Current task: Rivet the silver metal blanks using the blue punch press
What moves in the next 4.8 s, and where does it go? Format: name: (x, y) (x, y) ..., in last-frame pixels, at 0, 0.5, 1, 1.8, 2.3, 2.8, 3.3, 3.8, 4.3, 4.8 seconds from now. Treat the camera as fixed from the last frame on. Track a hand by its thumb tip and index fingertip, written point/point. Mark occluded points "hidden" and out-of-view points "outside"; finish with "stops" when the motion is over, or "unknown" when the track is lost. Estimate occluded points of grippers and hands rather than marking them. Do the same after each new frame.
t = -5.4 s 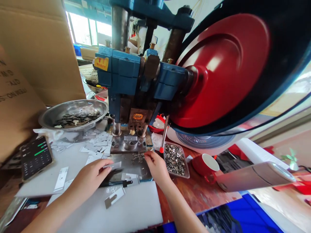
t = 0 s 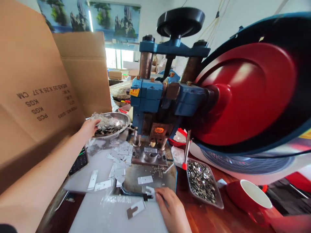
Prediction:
handful of flat metal blanks: (101, 123) (101, 147) (91, 158) (86, 163) (108, 170) (131, 178) (135, 175) (143, 180) stops
black hex key: (134, 194) (125, 192) (117, 182) hidden hidden hidden hidden hidden hidden hidden
silver plate with dark tab: (149, 193) (149, 193) (149, 193) (149, 193) (149, 193) (149, 196) (149, 200) (149, 204) (152, 211) (152, 211)
left hand: (101, 117)/(101, 117) (99, 145)/(101, 141) (91, 156)/(94, 152) (89, 159)/(93, 154) (111, 163)/(111, 160) (134, 170)/(134, 167) (135, 174)/(134, 167) (133, 175)/(134, 168) (127, 185)/(130, 176) (123, 194)/(128, 187)
right hand: (158, 193)/(154, 193) (133, 189)/(130, 190) (119, 182)/(119, 177) (116, 171)/(114, 164) (145, 182)/(144, 179) (149, 196)/(147, 196) (150, 204)/(147, 203) (156, 211)/(152, 211) (168, 190)/(164, 190) (160, 187)/(158, 187)

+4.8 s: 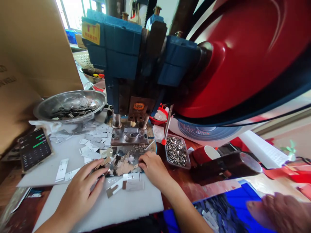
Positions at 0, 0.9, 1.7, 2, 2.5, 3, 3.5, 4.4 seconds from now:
silver rectangular plate with holes: (131, 130) (132, 130) (133, 129) (132, 129) (131, 130) (131, 130) (131, 130) (145, 177)
left hand: (102, 178)/(107, 169) (127, 129)/(129, 129) (127, 128)/(129, 128) (123, 126)/(124, 125) (115, 148)/(118, 146) (101, 162)/(105, 157) (81, 165)/(81, 159) (86, 165)/(86, 163)
right hand: (141, 163)/(140, 163) (142, 132)/(134, 130) (138, 134)/(131, 132) (142, 135)/(136, 131) (166, 144)/(158, 146) (164, 139)/(162, 136) (146, 131)/(144, 131) (154, 174)/(154, 180)

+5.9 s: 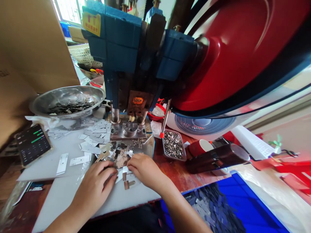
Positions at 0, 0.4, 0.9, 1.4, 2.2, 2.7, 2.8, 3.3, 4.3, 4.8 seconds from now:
silver plate with dark tab: hidden hidden hidden hidden hidden (111, 180) (111, 178) (118, 176) (118, 189) (92, 174)
silver plate with dark tab: (129, 183) (129, 183) (129, 183) (129, 183) (129, 183) (131, 183) (130, 184) (122, 190) (120, 192) (75, 184)
left hand: (114, 173)/(117, 171) (122, 193)/(130, 181) (122, 192)/(129, 182) (129, 186)/(130, 166) (129, 185)/(130, 162) (114, 179)/(112, 175) (112, 178)/(110, 176) (115, 175)/(120, 170) (116, 196)/(123, 180) (88, 183)/(95, 180)
right hand: (129, 166)/(128, 168) (127, 169)/(128, 170) (153, 154)/(152, 160) (133, 186)/(134, 168) (145, 176)/(144, 164) (134, 185)/(133, 173) (135, 185)/(133, 177) (129, 185)/(125, 173) (128, 189)/(125, 189) (123, 185)/(122, 175)

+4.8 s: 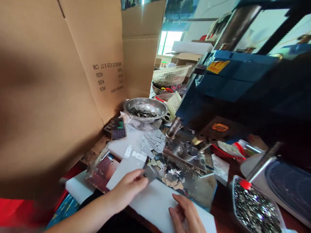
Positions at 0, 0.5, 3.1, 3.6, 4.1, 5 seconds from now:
clear plastic tray of rivets: (257, 208) (257, 208) (257, 218) outside outside outside
silver plate with dark tab: (150, 173) (103, 167) hidden hidden (160, 181) (173, 205)
silver plate with dark tab: (151, 175) (104, 168) hidden hidden (158, 183) (172, 208)
left hand: (147, 179)/(150, 180) (104, 166)/(105, 167) unknown

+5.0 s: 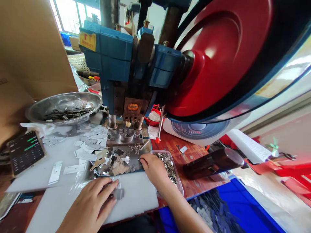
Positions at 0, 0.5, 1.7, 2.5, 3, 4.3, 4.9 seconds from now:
silver plate with dark tab: (117, 193) (117, 193) (109, 188) stops
silver rectangular plate with holes: (74, 169) (74, 169) (108, 167) (117, 161) (127, 129) stops
left hand: (113, 198)/(118, 181) (114, 201)/(120, 181) (103, 162)/(106, 159) (111, 162)/(114, 155) (124, 128)/(125, 127) (114, 152)/(117, 148) (118, 140)/(118, 138)
right hand: (143, 159)/(140, 160) (133, 135)/(131, 137) (112, 160)/(106, 157) (124, 160)/(119, 155) (132, 129)/(130, 129) (138, 141)/(137, 136) (141, 137)/(139, 140)

